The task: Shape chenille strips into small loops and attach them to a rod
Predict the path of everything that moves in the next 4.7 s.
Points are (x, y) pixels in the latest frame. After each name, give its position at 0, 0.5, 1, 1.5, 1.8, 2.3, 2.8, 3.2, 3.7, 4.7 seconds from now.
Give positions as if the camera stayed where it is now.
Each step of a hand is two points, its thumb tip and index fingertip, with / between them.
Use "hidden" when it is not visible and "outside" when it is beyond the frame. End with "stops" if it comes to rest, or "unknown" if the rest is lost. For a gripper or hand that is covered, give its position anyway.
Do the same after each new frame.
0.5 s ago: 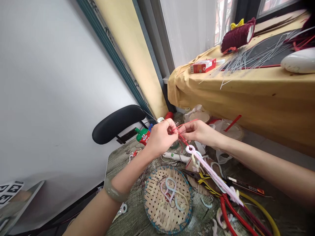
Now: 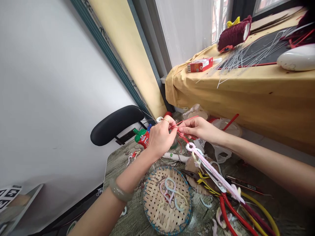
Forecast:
rod with pink chenille loops: (211, 170) (210, 170) (210, 170) (210, 169) (209, 169) (209, 172) (209, 175) (209, 180) (211, 180) (209, 179)
cream chenille strip: (195, 159) (195, 159) (195, 159) (195, 159) (195, 159) (195, 159) (195, 159) (195, 159) (191, 163) (181, 171)
pale blue chenille strip: hidden hidden hidden hidden hidden hidden (205, 166) (200, 161) (205, 166) (212, 158)
left hand: (175, 128)/(174, 128) (174, 128)/(173, 128) (173, 128)/(172, 129) (174, 128)/(173, 129) (171, 130)/(175, 131) (165, 123)/(163, 122) (194, 155)/(195, 157) (189, 153)/(189, 158) (194, 156)/(192, 163) (174, 200)/(177, 206)
right hand: (178, 131)/(178, 135) (178, 130)/(181, 132) (177, 130)/(179, 132) (179, 129)/(178, 131) (184, 130)/(184, 133) (185, 141)/(183, 142) (194, 157)/(197, 163) (198, 165)/(205, 170) (201, 177)/(207, 177) (216, 157)/(215, 165)

